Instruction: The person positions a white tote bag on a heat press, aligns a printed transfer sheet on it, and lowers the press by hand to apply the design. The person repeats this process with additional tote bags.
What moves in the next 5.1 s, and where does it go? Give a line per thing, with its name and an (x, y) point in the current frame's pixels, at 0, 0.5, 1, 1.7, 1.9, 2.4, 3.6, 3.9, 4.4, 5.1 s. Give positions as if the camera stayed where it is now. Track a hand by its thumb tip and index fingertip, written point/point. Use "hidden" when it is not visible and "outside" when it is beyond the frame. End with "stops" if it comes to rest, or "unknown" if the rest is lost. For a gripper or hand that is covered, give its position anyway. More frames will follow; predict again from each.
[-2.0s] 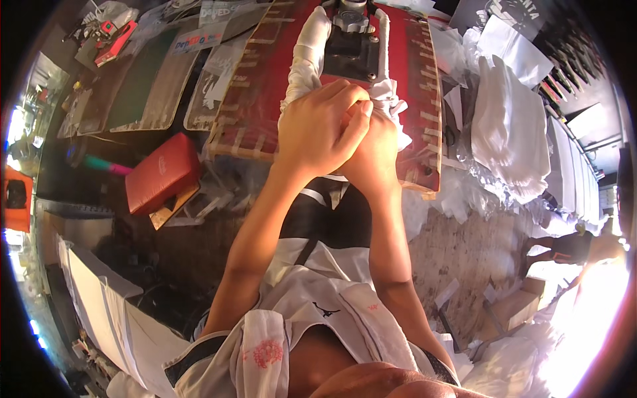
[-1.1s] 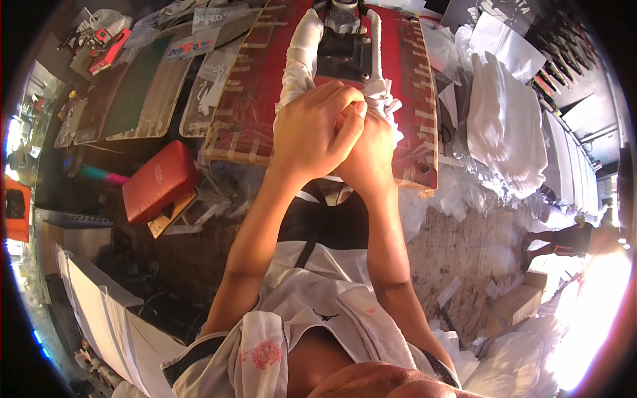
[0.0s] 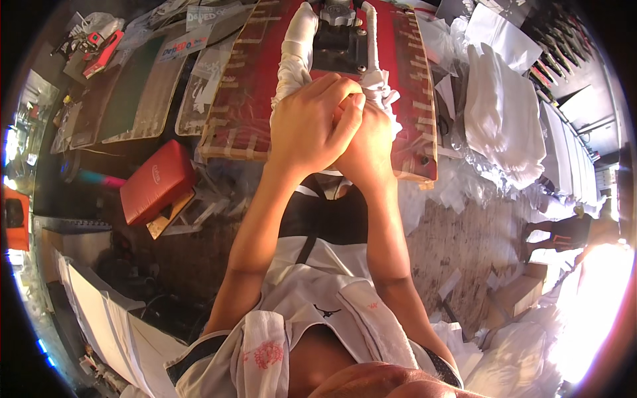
red heat press lid with handle: (325, 80) (326, 81) (326, 79) (326, 79) (327, 79) (322, 74) (326, 83) (327, 78) (351, 77) outside
small white cloth scrap: hidden hidden hidden hidden hidden (374, 192) (357, 142) (378, 119) (441, 47) (320, 200)
left hand: (361, 98)/(356, 96) (359, 98)/(355, 98) (360, 99)/(355, 98) (359, 98)/(354, 100) (358, 98)/(355, 96) (359, 138)/(406, 116) (322, 163)/(330, 122) (319, 165)/(319, 128) (351, 64)/(351, 14) (319, 218)/(325, 203)
right hand: (325, 120)/(331, 119) (325, 122)/(330, 120) (325, 121)/(331, 120) (325, 121)/(331, 121) (324, 119)/(329, 116) (393, 159)/(392, 76) (349, 159)/(357, 126) (353, 160)/(357, 128) (421, 63)/(448, 46) (339, 196)/(365, 203)

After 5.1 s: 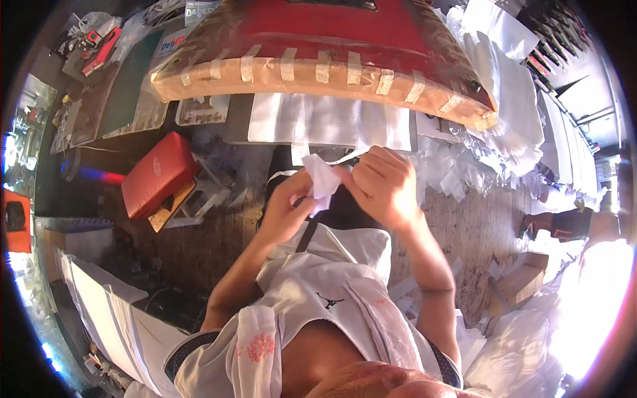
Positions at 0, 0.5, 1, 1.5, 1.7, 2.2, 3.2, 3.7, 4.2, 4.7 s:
translucent logo transfer sheet: hidden (334, 62) (334, 62) (334, 62) (334, 62) (334, 62) (345, 58) (338, 58) (332, 53) (362, 59)
small white cloth scrap: (320, 182) (313, 154) (345, 156) (344, 162) (348, 170) (340, 169) (319, 75) (327, 73) (354, 76) (405, 86)
left hand: (320, 199)/(326, 185) (306, 170)/(292, 173) (326, 155)/(341, 154) (295, 140)/(322, 143) (312, 152)/(340, 145) (348, 156)/(359, 152) (261, 59)/(271, 55) (268, 65)/(273, 59) (270, 64)/(271, 57) (268, 59)/(270, 55)
right hand: (339, 176)/(365, 182) (344, 163)/(354, 154) (338, 158)/(324, 123) (339, 162)/(321, 122) (377, 180)/(333, 126) (390, 160)/(323, 133) (278, 61)/(299, 53) (298, 56)/(306, 57) (327, 53)/(331, 58) (386, 59)/(387, 64)

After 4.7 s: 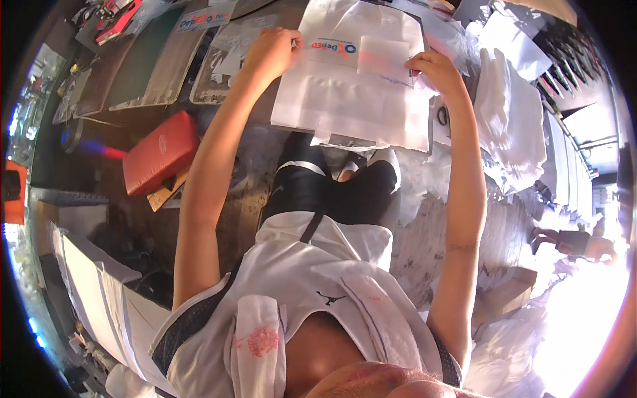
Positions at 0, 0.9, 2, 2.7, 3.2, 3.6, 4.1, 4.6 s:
white tote bag: (355, 72) (357, 73) (341, 110) (390, 131) (489, 343) (431, 373) (478, 350) (478, 350)
translucent logo transfer sheet: (384, 60) (455, 129) hidden hidden hidden hidden hidden hidden
small white cloth scrap: (423, 92) (485, 169) hidden hidden hidden hidden hidden hidden
left hand: (294, 47)/(296, 44) (302, 45)/(301, 40) (279, 185)/(283, 178) (284, 152)/(278, 149) (442, 286)/(443, 280) (433, 340)/(432, 333) (439, 331)/(447, 323) (398, 201)/(397, 200)
right hand: (409, 63)/(408, 68) (486, 147)/(483, 147) (452, 77)/(457, 77) (513, 123)/(524, 110) outside outside (488, 373)/(490, 369) (503, 110)/(507, 110)

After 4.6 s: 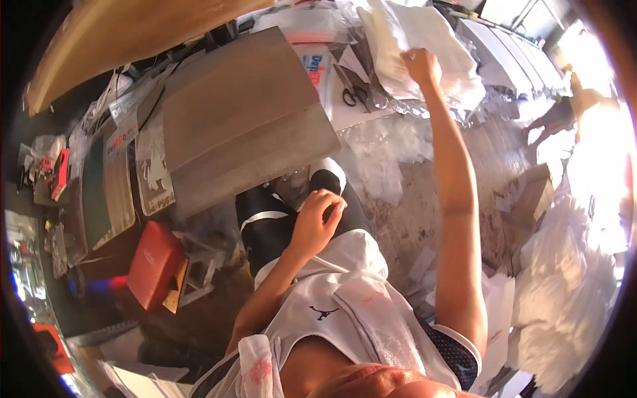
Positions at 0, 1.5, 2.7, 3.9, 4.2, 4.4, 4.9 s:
white tote bag: (428, 55) (421, 51) (429, 92) (268, 152) (261, 153) (259, 149) (245, 124)
left hand: (344, 204)/(343, 204) (344, 230)/(346, 234) (386, 233)/(331, 160) (183, 133)/(174, 141) (204, 156)/(198, 168) (202, 149)/(197, 153) (190, 122)/(184, 116)
right hand: (404, 50)/(409, 48) (406, 42)/(406, 44) (440, 113)/(433, 108) (322, 131)/(330, 126) (318, 120)/(324, 113) (310, 112)/(319, 105) (295, 91)/(303, 71)

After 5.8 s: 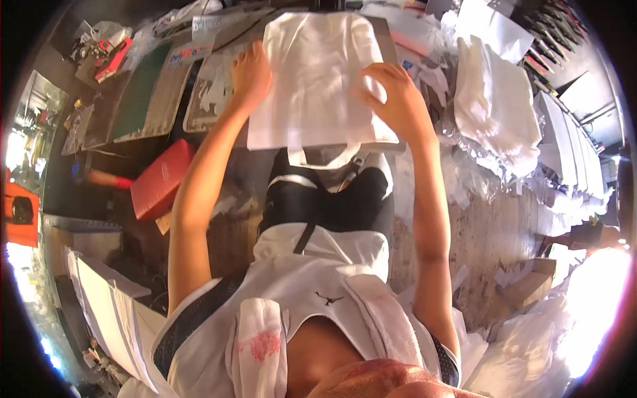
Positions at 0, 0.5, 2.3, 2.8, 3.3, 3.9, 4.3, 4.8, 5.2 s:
translucent logo transfer sheet: hidden hidden (408, 80) (431, 89) (337, 117) (337, 124) (332, 127) (335, 117) (322, 66)
right hand: (361, 94)/(366, 76) (363, 146)/(369, 119) (400, 112)/(399, 108) (443, 87)/(439, 91) (417, 120)/(421, 100) (399, 134)/(400, 120) (403, 117)/(397, 108) (396, 103)/(398, 94) (368, 63)/(380, 50)

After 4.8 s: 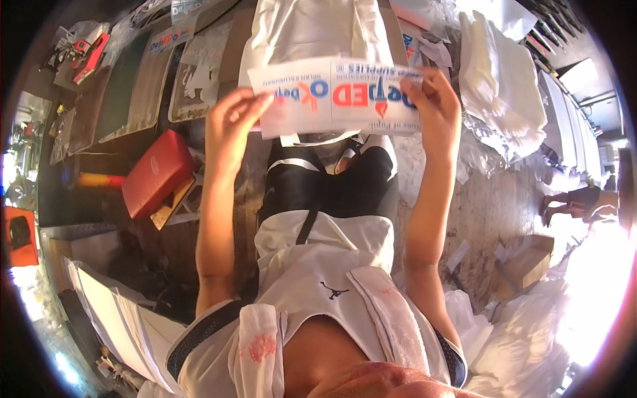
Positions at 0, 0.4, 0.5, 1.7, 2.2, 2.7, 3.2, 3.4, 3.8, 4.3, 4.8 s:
red heat press lid with handle: hidden hidden hidden outside outside outside outside outside outside (313, 82) (300, 64)
translucent logo transfer sheet: (336, 97) (317, 41) (318, 42) (308, 7) (308, 7) (306, 29) (309, 38) (310, 37) (303, 39) hidden hidden
left hand: (266, 96)/(269, 94) (273, 41)/(263, 38) (273, 42)/(260, 34) outside outside outside outside outside outside (294, 67)/(289, 34) (294, 58)/(293, 52)
right hand: (405, 81)/(407, 72) (368, 37)/(381, 23) (369, 37)/(383, 22) (379, 103)/(378, 80) (400, 138)/(400, 124) (322, 56)/(315, 39) (331, 64)/(321, 46) (329, 64)/(320, 43) (303, 238)/(285, 202) (366, 7)/(367, 3) (317, 44)/(340, 56)

